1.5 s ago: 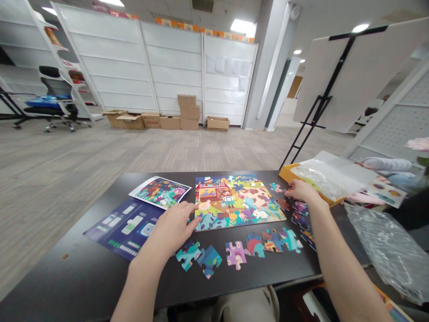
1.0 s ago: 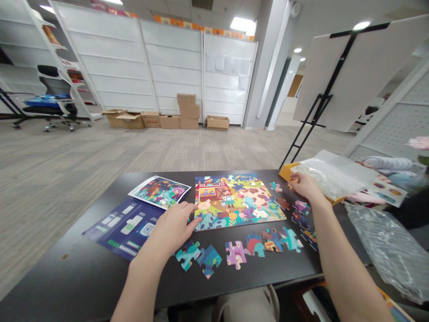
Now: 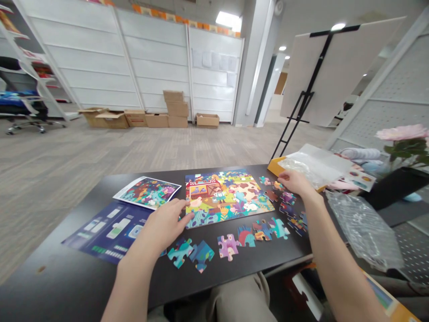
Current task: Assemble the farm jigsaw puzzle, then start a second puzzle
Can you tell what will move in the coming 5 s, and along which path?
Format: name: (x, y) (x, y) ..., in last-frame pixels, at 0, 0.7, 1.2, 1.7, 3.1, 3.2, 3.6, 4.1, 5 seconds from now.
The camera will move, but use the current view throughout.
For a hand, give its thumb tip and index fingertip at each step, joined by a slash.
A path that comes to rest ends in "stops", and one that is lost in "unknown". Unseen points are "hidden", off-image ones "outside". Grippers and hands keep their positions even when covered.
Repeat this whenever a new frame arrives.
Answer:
purple puzzle piece: (288, 198) (290, 195) (322, 223) (312, 209) hidden hidden (311, 209) stops
dark multicolored puzzle piece: hidden (298, 224) (298, 224) (298, 224) (300, 221) (299, 213) (279, 179) (262, 172) (268, 175)
left hand: (191, 213)/(190, 206) (200, 208)/(198, 204) (194, 213)/(193, 206) (193, 212)/(192, 205) (203, 215)/(203, 209) (206, 216)/(206, 210) (205, 213)/(205, 208) (205, 209)/(205, 205) (206, 212)/(206, 210)
right hand: (279, 179)/(278, 180) (289, 194)/(290, 191) (330, 224)/(329, 219) (314, 205)/(312, 203) (293, 226)/(297, 219) (290, 219)/(293, 213) (276, 179)/(277, 176) (259, 169)/(258, 170) (273, 171)/(267, 169)

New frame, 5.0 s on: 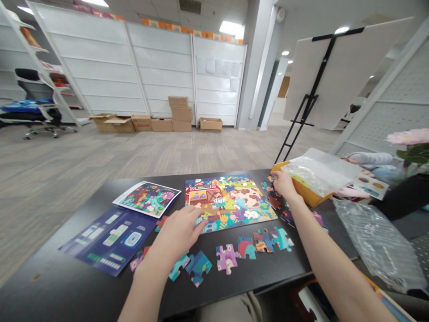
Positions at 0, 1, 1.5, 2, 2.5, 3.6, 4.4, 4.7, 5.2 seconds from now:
teal and white puzzle piece: (293, 206) (293, 206) (293, 206) (294, 203) (292, 191) (222, 199) stops
left hand: (205, 219)/(205, 217) (214, 212)/(212, 210) (204, 210)/(202, 209) (200, 212)/(200, 209) (206, 220)/(207, 216) (218, 206)/(218, 202) (222, 205)/(224, 204) (224, 205)/(224, 204) (219, 201)/(220, 200)
right hand: (276, 177)/(270, 174) (312, 212)/(316, 212) (319, 219)/(318, 220) (290, 207)/(289, 198) (284, 193)/(287, 191) (225, 197)/(229, 196) (229, 200)/(228, 197) stops

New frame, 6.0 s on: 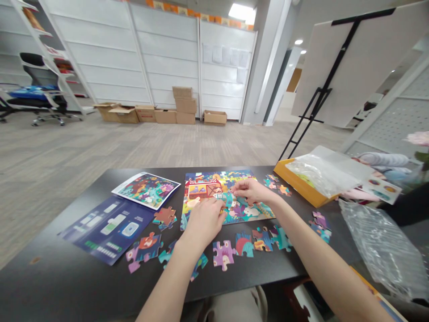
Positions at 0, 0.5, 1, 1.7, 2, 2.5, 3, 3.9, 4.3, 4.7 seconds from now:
red and navy fox puzzle piece: (150, 244) (150, 244) (150, 244) (150, 244) (150, 244) (150, 244) (150, 244) (153, 242) (154, 240) (163, 215)
left hand: (224, 211)/(224, 210) (233, 225)/(231, 211) (233, 224)/(233, 213) (233, 223)/(234, 213) (232, 223)/(233, 214) (194, 209)/(198, 205) (148, 256)/(155, 232) (147, 258)/(151, 235) (146, 253)/(151, 235) (164, 226)/(166, 201)
right hand: (233, 195)/(233, 194) (232, 196)/(232, 196) (234, 196)/(232, 196) (243, 184)/(243, 189) (241, 187)/(243, 191) (244, 183)/(244, 186) (245, 183)/(244, 184) (243, 184)/(245, 188) stops

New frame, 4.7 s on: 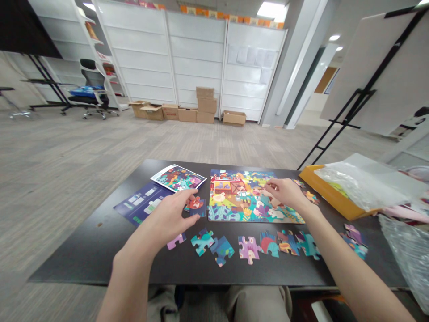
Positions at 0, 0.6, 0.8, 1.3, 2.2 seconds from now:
red and navy fox puzzle piece: (194, 204) (211, 185) (212, 186) (215, 188) (193, 209)
left hand: (196, 213)/(198, 191) (211, 194)/(211, 185) (214, 192)/(214, 187) (216, 195)/(217, 191) (189, 219)/(191, 218)
right hand: (266, 185)/(267, 189) (260, 189)/(262, 193) (261, 188)/(263, 193) (261, 188)/(263, 193) (264, 186)/(264, 180)

